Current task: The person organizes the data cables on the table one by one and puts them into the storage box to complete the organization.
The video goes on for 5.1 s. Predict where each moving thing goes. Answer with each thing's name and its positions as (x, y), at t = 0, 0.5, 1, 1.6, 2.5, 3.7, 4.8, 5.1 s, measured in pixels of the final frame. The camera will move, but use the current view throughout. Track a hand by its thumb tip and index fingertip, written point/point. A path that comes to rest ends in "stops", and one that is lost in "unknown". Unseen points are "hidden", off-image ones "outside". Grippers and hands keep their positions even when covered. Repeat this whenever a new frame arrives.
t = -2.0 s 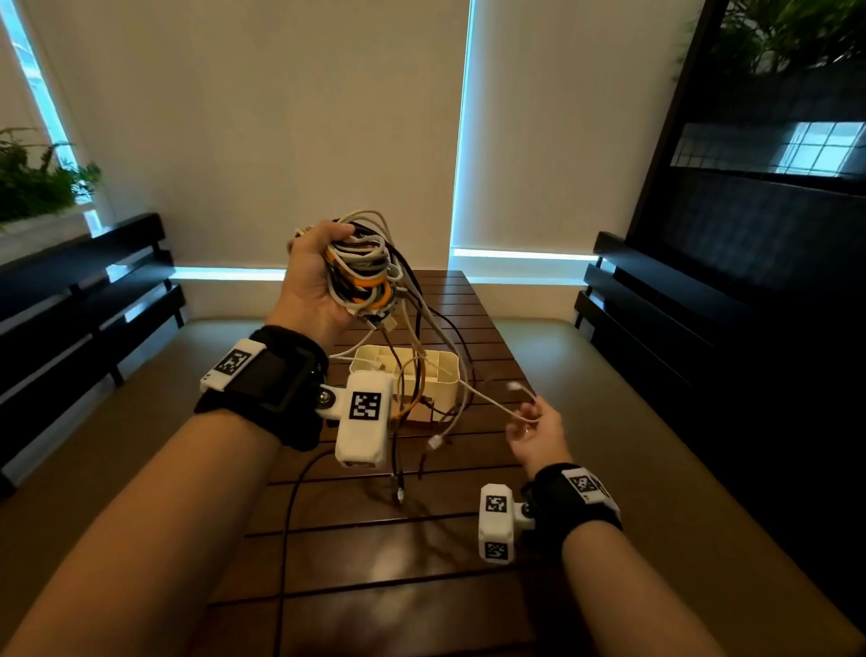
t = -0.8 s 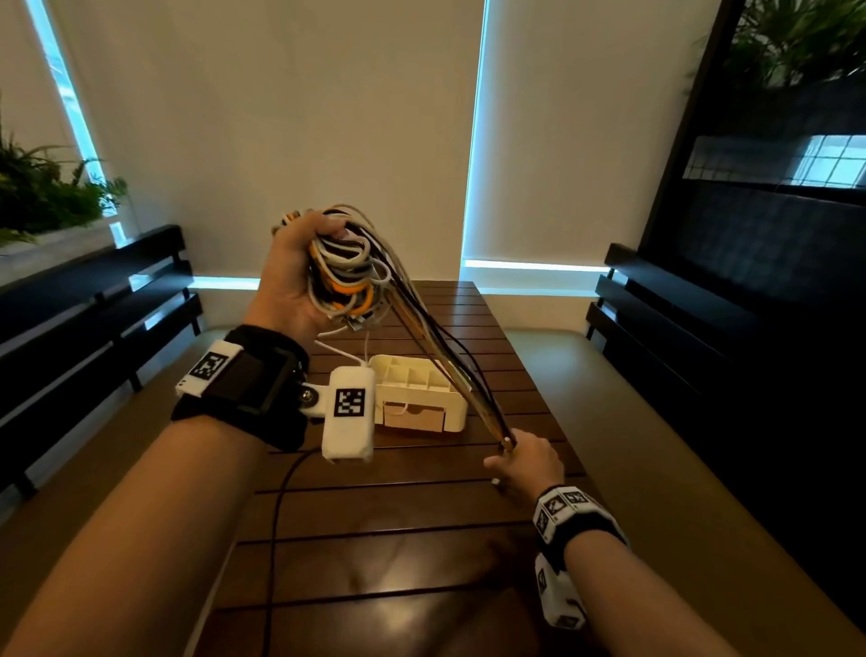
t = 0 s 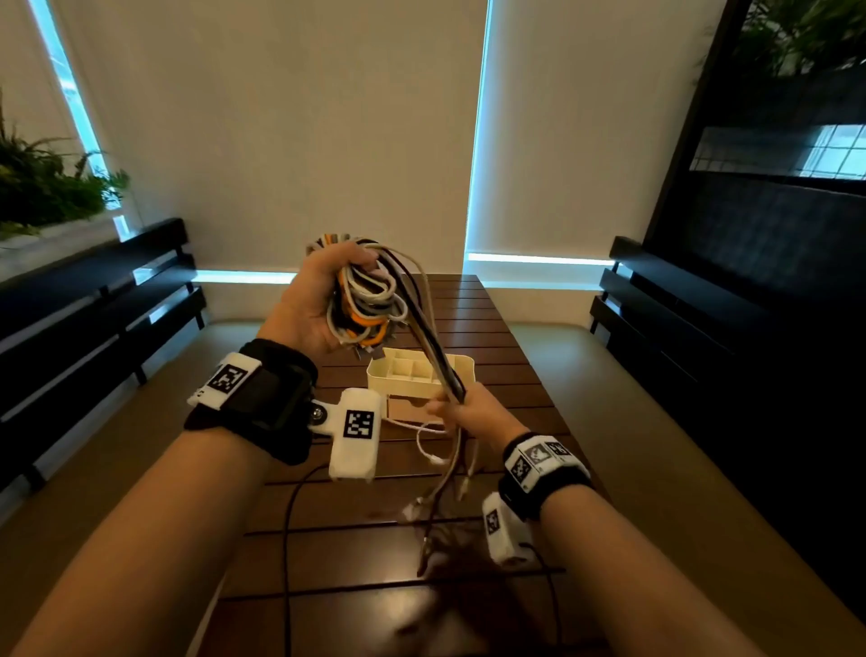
bundle of white, black and orange data cables: (369, 295) (389, 331) (401, 356) (407, 354) (395, 362) (430, 412) (422, 425) (435, 428)
left hand: (378, 257)/(379, 268) (397, 308)/(399, 317) (420, 343)/(418, 339) (425, 313)/(400, 322) (424, 341)/(418, 330) (457, 396)/(450, 390) (431, 409)/(431, 404) (449, 413)/(450, 400)
right hand: (426, 403)/(431, 406) (471, 484)/(473, 414) (431, 362)/(425, 348) (381, 370)/(421, 335) (410, 405)/(416, 337) (439, 405)/(429, 407) (474, 374)/(464, 395) (450, 373)/(448, 399)

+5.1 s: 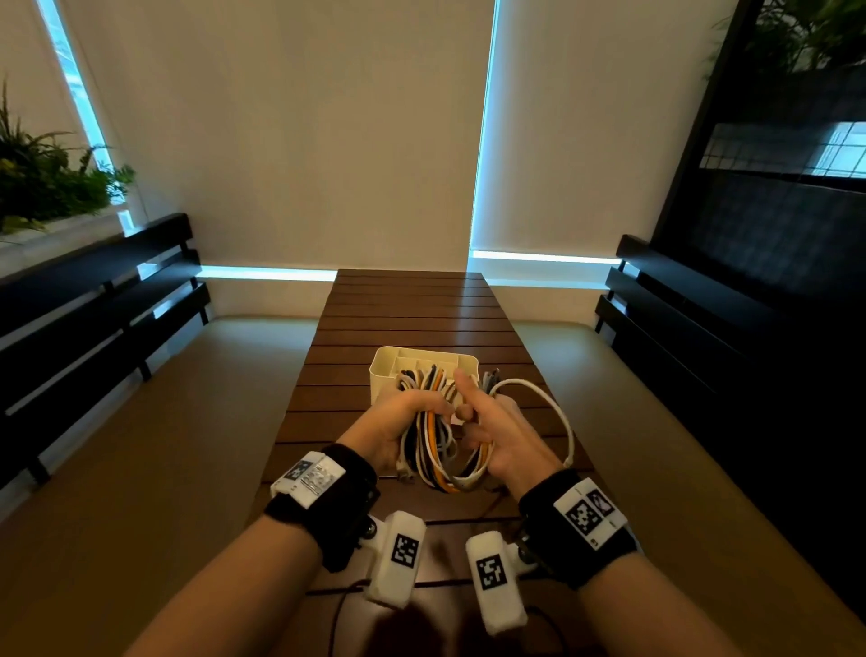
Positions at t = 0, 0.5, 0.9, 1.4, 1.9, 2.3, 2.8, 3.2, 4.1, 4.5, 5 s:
bundle of white, black and orange data cables: (438, 431) (441, 431) (447, 440) (434, 447) (440, 456) (425, 436) (425, 424) (425, 431) (435, 403) (434, 395) (429, 398)
left hand: (452, 416)/(454, 403) (466, 402)/(463, 387) (478, 417)/(469, 390) (454, 430)/(439, 400) (466, 450)/(472, 419) (441, 423)/(444, 412) (433, 410)/(434, 400) (444, 414)/(430, 385) (463, 396)/(433, 365) (475, 396)/(432, 354) (460, 409)/(427, 340)
right hand: (454, 375)/(452, 402) (447, 356)/(421, 381) (469, 345)/(419, 370) (451, 439)/(467, 445) (442, 431)/(436, 391) (479, 429)/(465, 416) (448, 394)/(451, 373) (455, 441)/(445, 420) (446, 453)/(434, 405) (422, 470)/(436, 373) (384, 481)/(431, 359)

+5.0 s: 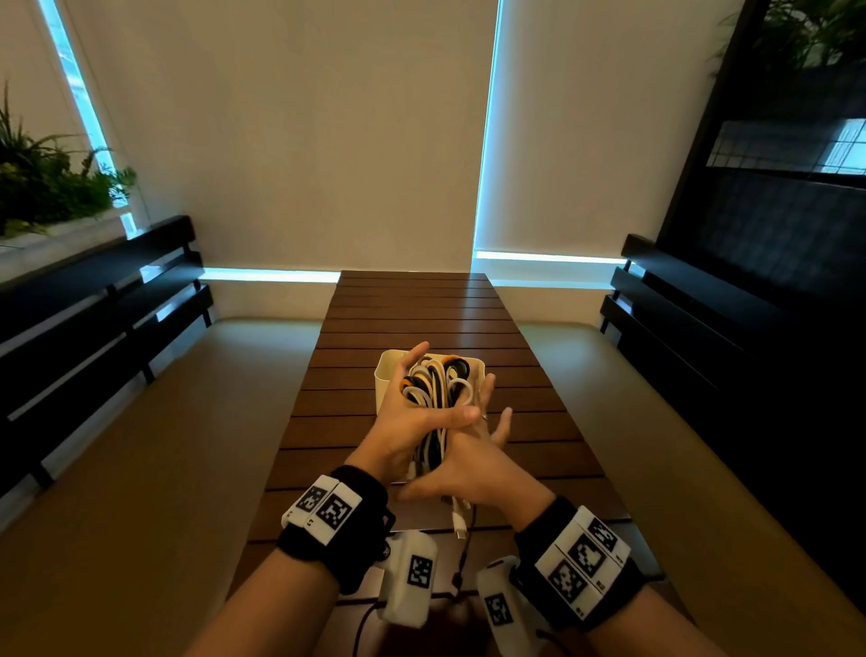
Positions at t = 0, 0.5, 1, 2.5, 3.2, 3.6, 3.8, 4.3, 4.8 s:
bundle of white, black and orange data cables: (438, 406) (430, 418) (438, 421) (399, 383) (427, 438) (434, 443) (433, 447) (428, 446) (422, 451)
left hand: (470, 418)/(435, 346) (456, 403)/(429, 362) (464, 424)/(431, 375) (424, 377)/(378, 322) (450, 431)/(425, 392) (464, 433)/(441, 399) (466, 431)/(442, 397) (462, 426)/(445, 401) (448, 439)/(427, 394)
right hand: (392, 493)/(440, 366) (452, 384)/(434, 382) (416, 469)/(436, 403) (508, 397)/(491, 434) (475, 392)/(457, 391) (462, 375)/(424, 387) (459, 362)/(426, 380) (456, 357)/(429, 350) (468, 409)/(471, 418)

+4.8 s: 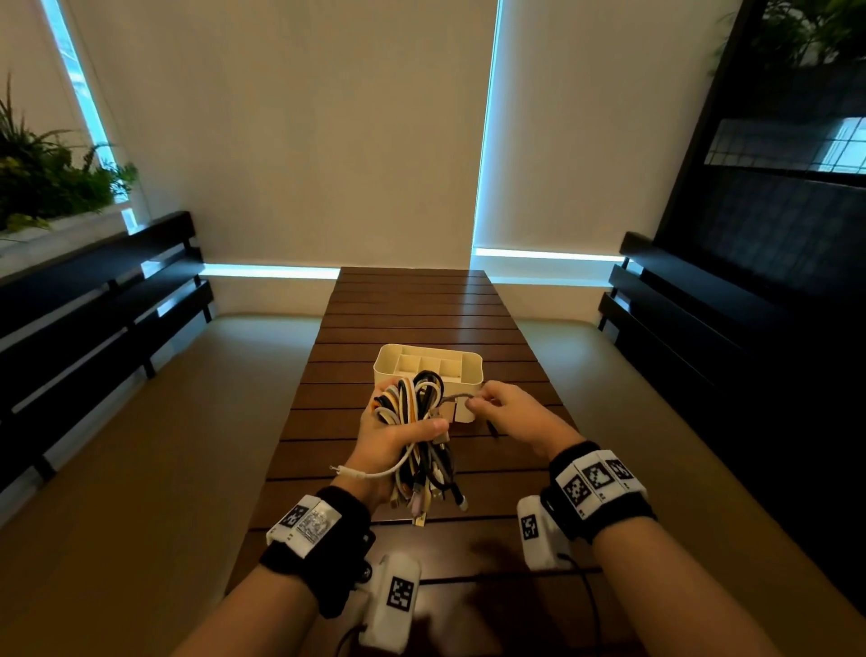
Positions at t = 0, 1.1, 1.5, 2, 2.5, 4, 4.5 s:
bundle of white, black and orange data cables: (419, 439) (452, 433) (460, 423) (472, 385) (487, 388) (518, 498) (477, 515)
cream storage box with compartments: (428, 375) (428, 375) (428, 375) (428, 375) (429, 366) (430, 493) (430, 493)
small pinkish-beige drawer: (434, 397) (434, 397) (434, 397) (434, 397) (429, 396) (452, 540) (433, 535)
left hand: (445, 427)/(425, 384) (416, 369)/(414, 351) (428, 350)/(416, 349) (398, 325)/(438, 340) (413, 412)/(421, 383) (446, 581)/(457, 545) (449, 554)/(443, 551)
right hand: (464, 399)/(468, 408) (421, 471)/(423, 418) (423, 437)/(427, 416) (447, 390)/(447, 398) (469, 392)/(460, 394) (509, 491)/(496, 484) (460, 499)/(460, 503)

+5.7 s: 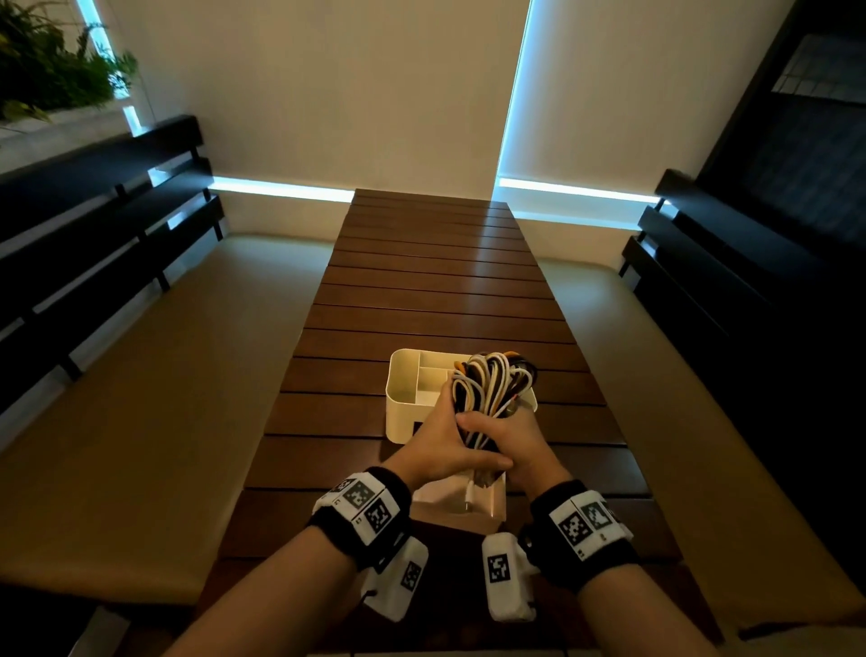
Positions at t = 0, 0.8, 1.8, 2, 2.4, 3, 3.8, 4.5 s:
bundle of white, black and orange data cables: (490, 404) (487, 404) (442, 455) (446, 463) (453, 475) (444, 478) (470, 481) (460, 483)
left hand: (504, 465)/(479, 381) (508, 471)/(414, 360) (446, 508)/(430, 500) (447, 510)/(434, 502) (443, 507)/(438, 499) (443, 525)/(438, 515) (439, 517)/(448, 486) (443, 503)/(437, 492)
right hand: (460, 419)/(464, 393) (459, 421)/(471, 392) (445, 500)/(445, 425) (433, 493)/(451, 426) (456, 486)/(459, 444) (452, 485)/(447, 438) (477, 494)/(465, 444) (474, 501)/(476, 489)

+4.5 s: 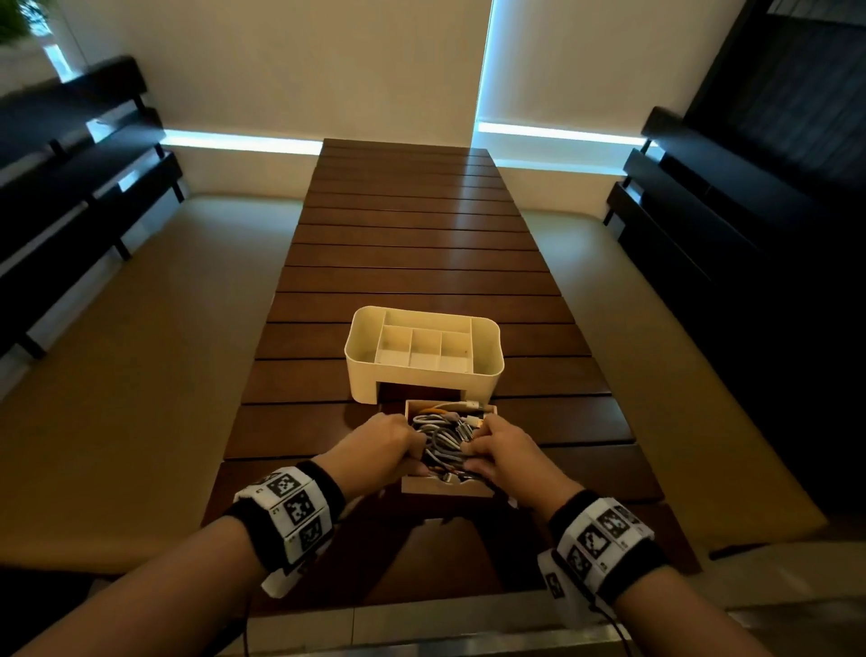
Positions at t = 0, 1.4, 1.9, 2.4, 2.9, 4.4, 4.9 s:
bundle of white, black and orange data cables: (447, 442) (463, 445) (454, 444) (452, 443) (459, 438) (469, 445) (468, 443)
left hand: (430, 463)/(423, 453) (426, 437)/(459, 410) (435, 453)/(462, 411) (464, 474)/(465, 411) (476, 467)/(452, 438) (464, 462)/(472, 429) (471, 462)/(462, 450)
right hand: (461, 459)/(463, 447) (492, 516)/(493, 476) (463, 460)/(464, 453) (459, 459)/(464, 434) (469, 454)/(467, 446) (501, 391)/(502, 361) (487, 387)/(468, 382)

